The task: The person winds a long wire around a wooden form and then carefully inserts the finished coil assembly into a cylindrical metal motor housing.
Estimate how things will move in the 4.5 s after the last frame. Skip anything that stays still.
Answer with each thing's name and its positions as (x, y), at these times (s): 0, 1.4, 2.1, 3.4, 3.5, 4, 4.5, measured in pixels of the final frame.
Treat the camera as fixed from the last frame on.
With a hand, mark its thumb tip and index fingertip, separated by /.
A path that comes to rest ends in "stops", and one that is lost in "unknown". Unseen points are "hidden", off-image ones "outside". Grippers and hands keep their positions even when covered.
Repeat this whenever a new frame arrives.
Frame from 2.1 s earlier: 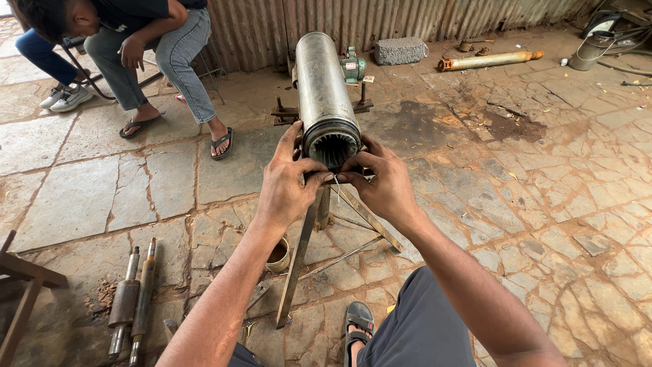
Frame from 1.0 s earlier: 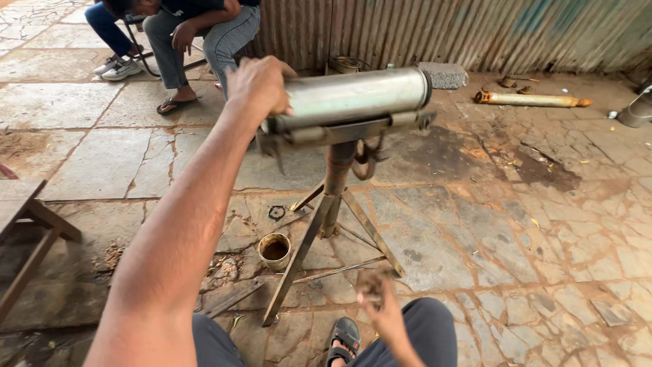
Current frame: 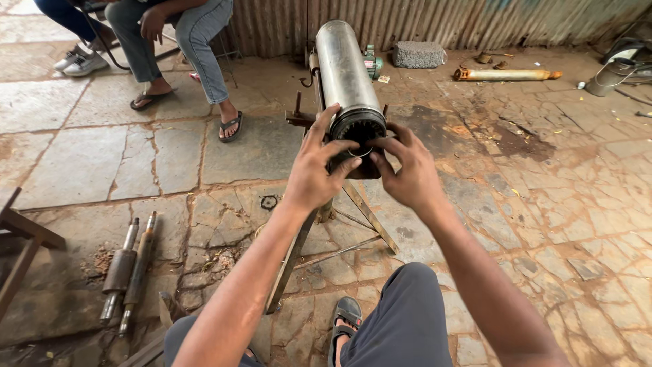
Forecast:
metal stand with swivel cradle: (341, 175) (341, 175) (341, 175) (352, 120) stops
left hand: (359, 167)/(357, 153) (356, 167)/(350, 160) (359, 170)/(355, 154) (254, 115)/(252, 105) (257, 119)/(252, 115) (257, 115)/(254, 115) (255, 111)/(252, 109)
right hand: (374, 156)/(372, 140) (362, 164)/(368, 153) (376, 162)/(378, 146) (439, 87)/(433, 87) (433, 86)/(430, 83) (431, 88)/(430, 85) (433, 90)/(434, 90)

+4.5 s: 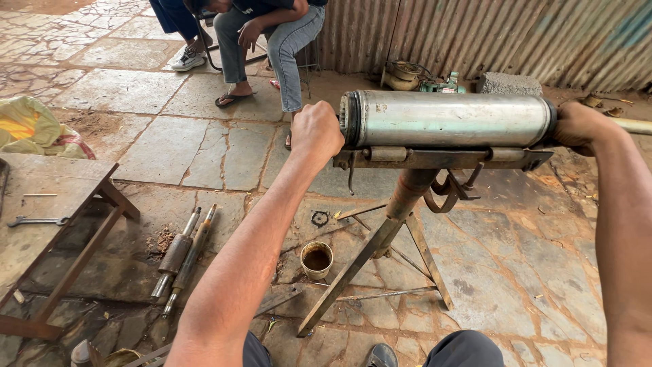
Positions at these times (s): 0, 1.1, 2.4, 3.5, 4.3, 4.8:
cylindrical metal motor housing: (448, 119) (448, 116) (455, 135) (445, 146) stops
metal stand with swivel cradle: (433, 160) (431, 156) (403, 171) (414, 246) stops
white wire loop: hidden hidden (498, 215) (439, 242) hidden hidden
left hand: (328, 134)/(325, 132) (325, 130)/(321, 125) (485, 225)/(474, 200) (428, 237)/(430, 232) unknown
right hand: (544, 136)/(544, 134) (536, 143)/(538, 136) (495, 240)/(494, 234) (450, 243)/(455, 227) (450, 241)/(456, 243) unknown

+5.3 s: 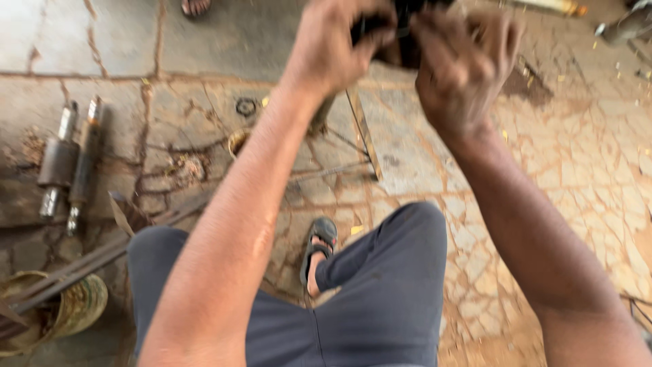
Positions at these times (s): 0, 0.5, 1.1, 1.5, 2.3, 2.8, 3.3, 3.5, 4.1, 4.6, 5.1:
cylindrical metal motor housing: (399, 10) (399, 10) (399, 10) (399, 10) (399, 10) outside outside outside outside outside outside
metal stand with swivel cradle: (341, 102) (341, 102) (341, 102) (341, 102) (341, 102) (413, 23) (404, 31) (404, 43) outside (381, 35) (381, 49)
white wire loop: (401, 33) (407, 34) (433, 19) (431, 14) outside outside outside outside outside outside outside
right hand: (440, 29)/(423, 24) (425, 46)/(415, 38) (408, 51)/(422, 32) (398, 43)/(411, 28) (413, 47)/(434, 22) (402, 51)/(420, 19) (403, 56)/(420, 24) (410, 60)/(424, 32) (502, 2)/outside outside outside

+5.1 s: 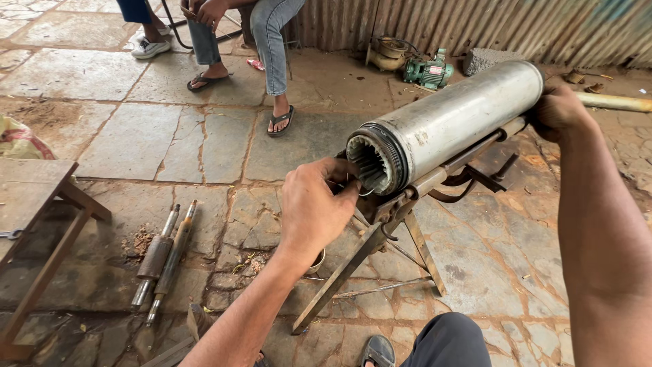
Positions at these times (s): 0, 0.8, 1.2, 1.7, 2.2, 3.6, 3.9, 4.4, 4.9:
cylindrical metal motor housing: (448, 122) (432, 154) (432, 154) (432, 154) hidden hidden hidden hidden hidden
metal stand with swivel cradle: (433, 179) (394, 244) stops
white wire loop: (365, 190) outside outside outside outside outside outside outside outside
stepped wooden coil form on slotted bar: (196, 331) (196, 331) (196, 331) (196, 331) (196, 331) (196, 331) (196, 331) outside outside
left hand: (354, 183)/(356, 170) outside outside outside outside outside outside outside outside
right hand: (525, 97)/(519, 95) (437, 259)/(449, 245) outside (295, 287)/(288, 284) (258, 295)/(260, 288) outside outside (212, 318)/(232, 292) (211, 311)/(227, 293)

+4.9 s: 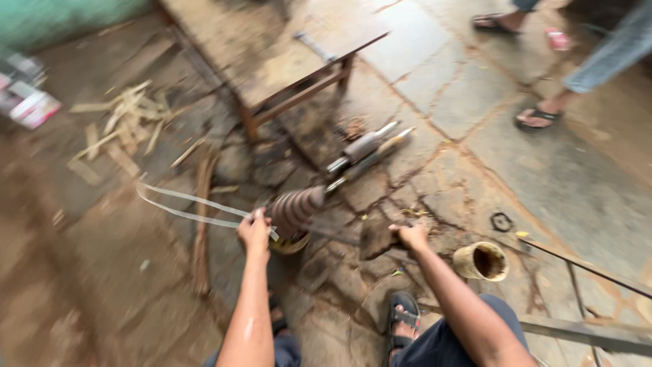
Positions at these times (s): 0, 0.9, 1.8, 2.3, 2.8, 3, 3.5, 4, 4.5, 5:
white wire loop: (199, 207) (258, 194) outside outside outside outside (269, 359) outside (268, 340) (234, 317)
stepped wooden coil form on slotted bar: (331, 224) (304, 309) outside hidden hidden hidden outside outside outside outside
open-ended steel wrench: (315, 46) (315, 46) (315, 46) (315, 46) (407, 161) (410, 230) outside outside (362, 360) (352, 350)
left hand: (260, 211)/(263, 209) (314, 319)/(321, 293) outside outside outside outside outside outside outside outside
right hand: (390, 223)/(406, 220) (367, 290)/(363, 275) (375, 313)/(368, 302) (371, 270)/(372, 263) (415, 193)/(428, 182) (419, 245)/(418, 251) outside outside/(401, 349) outside/(363, 349) (360, 352)/(351, 340)

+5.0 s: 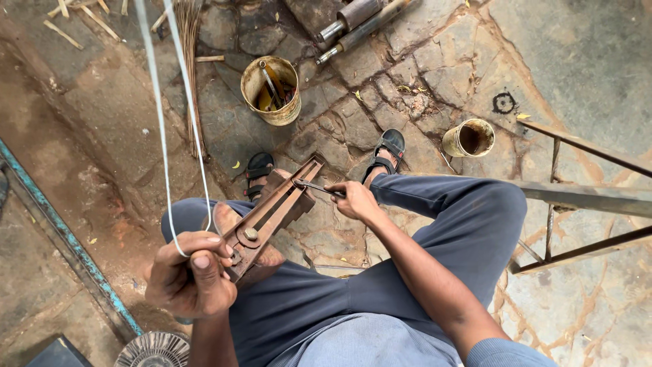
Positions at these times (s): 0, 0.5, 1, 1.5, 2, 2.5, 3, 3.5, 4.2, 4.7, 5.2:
white wire loop: (171, 117) (149, 118) (131, 125) (65, 153) (139, 125) (109, 120) (117, 126) (109, 123) (84, 134) (118, 116) (81, 127)
stepped wooden coil form on slotted bar: (267, 219) (264, 203) (256, 220) (253, 228) (251, 221) (246, 212) (250, 215) (247, 209) (257, 201) (252, 202) (251, 205)
open-ended steel wrench: (321, 189) (318, 173) (342, 178) (325, 194) (305, 191) (292, 179) (293, 181) (288, 174) (311, 153) (290, 156) (282, 165)
left hand: (201, 251)/(206, 238) (196, 252)/(204, 237) (185, 251)/(192, 236) (140, 269)/(164, 253) (162, 242)/(180, 236) (191, 235)/(184, 238) (202, 240)/(189, 243) (211, 246)/(187, 253) (202, 244)/(183, 260) (211, 237)/(189, 249) (214, 238)/(194, 250)
right hand: (334, 196)/(328, 188) (333, 191)/(332, 185) (361, 179)/(347, 171) (334, 196)/(334, 179) (333, 199)/(318, 185) (331, 194)/(313, 182) (326, 188)/(314, 180) (326, 193)/(315, 184) (338, 186)/(322, 175) (324, 188)/(315, 188) (319, 181)/(320, 187)

